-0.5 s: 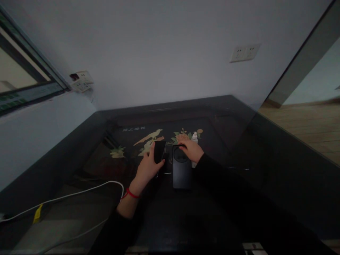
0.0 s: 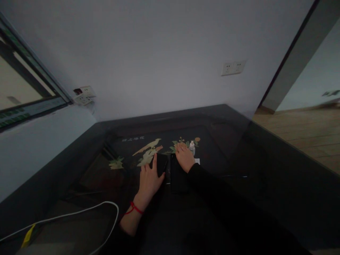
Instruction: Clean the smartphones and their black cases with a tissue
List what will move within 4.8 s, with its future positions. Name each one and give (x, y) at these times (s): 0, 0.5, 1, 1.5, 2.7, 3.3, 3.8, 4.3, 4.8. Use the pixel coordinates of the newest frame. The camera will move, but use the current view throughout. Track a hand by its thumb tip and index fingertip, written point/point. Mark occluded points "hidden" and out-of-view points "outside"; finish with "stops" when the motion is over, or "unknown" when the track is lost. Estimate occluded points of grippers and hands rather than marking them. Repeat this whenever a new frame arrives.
white dropper cap: (192, 143) (192, 143) (192, 143) (192, 144) (190, 142) (190, 143) (190, 141) (190, 141) (199, 154)
left hand: (162, 171)/(154, 155) (162, 171)/(154, 158) (164, 169)/(155, 157) (188, 153)/(184, 144) (191, 152)/(189, 149) stops

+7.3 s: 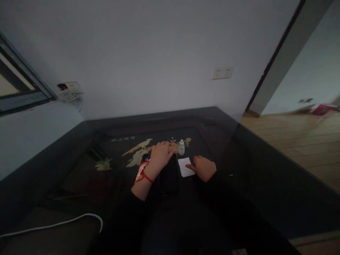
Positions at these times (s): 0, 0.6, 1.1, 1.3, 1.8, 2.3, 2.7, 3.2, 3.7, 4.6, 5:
black phone case: (169, 175) (168, 173) (167, 171) (173, 176) (175, 180) (176, 180) (175, 179) (176, 182) (179, 191) (179, 184) (177, 183)
white folded tissue: (186, 167) (183, 165) (191, 157) (190, 156) (182, 168) (183, 171) (183, 169) (189, 156) (185, 160) (178, 175) (177, 174)
left hand: (174, 152)/(170, 148) (162, 166)/(162, 166) (163, 168)/(164, 160) (169, 174)/(169, 162) (174, 180)/(168, 161) (175, 182)/(171, 161) (173, 180)/(169, 160) (172, 179)/(170, 165) (175, 180)/(176, 171) (168, 170)/(176, 165) (166, 169)/(174, 164)
right hand: (187, 165)/(194, 165) (185, 167)/(186, 162) (194, 155)/(193, 151) (194, 161)/(187, 155) (186, 172)/(182, 171) (186, 175)/(182, 172) (186, 175)/(181, 171) (189, 160)/(186, 161) (188, 165)/(181, 164) (181, 180)/(174, 178) (180, 181)/(172, 180)

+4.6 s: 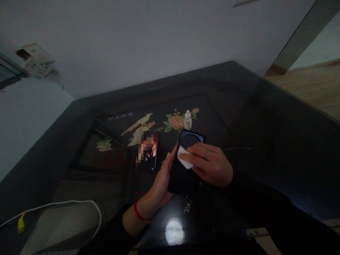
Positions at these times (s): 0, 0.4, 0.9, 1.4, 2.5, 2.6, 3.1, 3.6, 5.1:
black phone case: (186, 163) (184, 162) (181, 157) (178, 155) (186, 167) (182, 159) (181, 159) (181, 157) (175, 151)
white folded tissue: (185, 157) (184, 156) (176, 188) (177, 189) (198, 138) (201, 137) (202, 137) (195, 147) (183, 171)
left hand: (171, 151)/(182, 143) (169, 150)/(180, 141) (165, 148)/(175, 139) (165, 146)/(172, 137) (180, 157)/(182, 144) (176, 154)/(178, 141) (174, 152)/(174, 139) (173, 151)/(173, 137) (166, 150)/(164, 135)
right hand: (189, 162)/(180, 160) (187, 164)/(178, 162) (181, 180)/(174, 179) (183, 182)/(176, 180) (203, 140)/(193, 139) (205, 139)/(196, 138) (206, 140)/(198, 140) (199, 150)/(191, 151) (190, 175)/(179, 179)

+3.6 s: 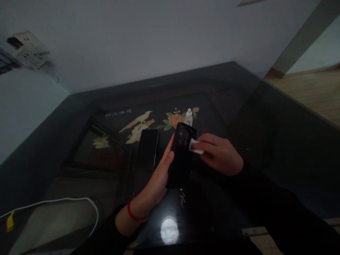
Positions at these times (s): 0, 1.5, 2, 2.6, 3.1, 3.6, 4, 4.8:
black phone case: (181, 156) (176, 150) (177, 152) (179, 154) (184, 162) (181, 162) (181, 159) (184, 157)
white folded tissue: (195, 147) (183, 171) (180, 172) (191, 161) (178, 133) (173, 142) (176, 150) (183, 175)
left hand: (174, 150)/(174, 136) (167, 149)/(164, 134) unknown
right hand: (200, 150)/(192, 151) (190, 174)/(179, 179) (188, 174)/(176, 177) (191, 159)/(183, 160) (175, 131)/(176, 136) (172, 138)/(170, 144) (175, 155)/(171, 157) (185, 176)/(178, 179)

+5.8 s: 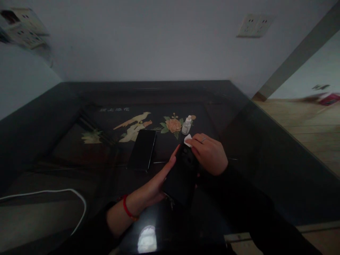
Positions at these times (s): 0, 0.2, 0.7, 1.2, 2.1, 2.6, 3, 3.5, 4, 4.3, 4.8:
black phone case: (182, 174) (178, 166) (183, 165) (185, 170) (183, 166) (177, 161) (177, 160) (184, 173) stops
white folded tissue: (188, 141) (199, 140) (196, 140) (195, 141) (182, 161) (175, 182) (178, 176) (194, 148) (196, 146) (189, 156) (193, 149)
left hand: (175, 156)/(181, 149) (172, 153)/(173, 141) (174, 159)/(173, 143) (177, 163)/(179, 146) (170, 156)/(175, 145) (167, 152)/(171, 141) (165, 150)/(168, 139) (177, 160)/(183, 147) (175, 159)/(180, 145) (173, 158)/(180, 146) (175, 161)/(182, 146)
right hand: (194, 144)/(188, 143) (201, 143)/(194, 142) (200, 145)/(190, 139) (199, 145)/(187, 141) (182, 168)/(174, 166) (179, 177)/(173, 175) (181, 171)/(175, 170) (199, 148)/(189, 144) (199, 147)/(190, 143) (191, 156)/(182, 155) (197, 148)/(189, 146)

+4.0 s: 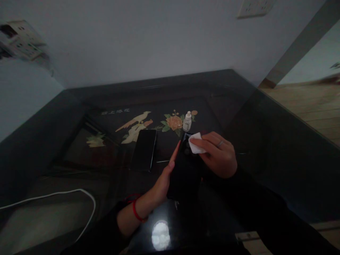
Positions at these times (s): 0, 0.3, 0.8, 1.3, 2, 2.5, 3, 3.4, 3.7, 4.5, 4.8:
white folded tissue: (197, 143) (189, 154) (194, 146) (195, 155) (197, 154) (198, 141) (203, 142) (198, 142) (198, 142) (191, 152) (193, 150)
left hand: (175, 158)/(180, 143) (173, 157)/(180, 144) (175, 160)/(183, 144) (171, 158)/(173, 140) (174, 161)/(176, 142) (175, 163)/(179, 143) (176, 162)/(180, 142) (175, 162)/(179, 142) (175, 161)/(179, 142) (171, 157)/(173, 140) (171, 157)/(170, 139)
right hand: (199, 144)/(190, 141) (191, 154)/(183, 153) (198, 145)/(189, 144) (195, 152)/(189, 153) (195, 154)/(189, 157) (202, 144)/(193, 143) (200, 145)/(193, 144) (199, 148)/(188, 146) (199, 148)/(188, 146) (198, 152)/(186, 151) (198, 153)/(187, 152)

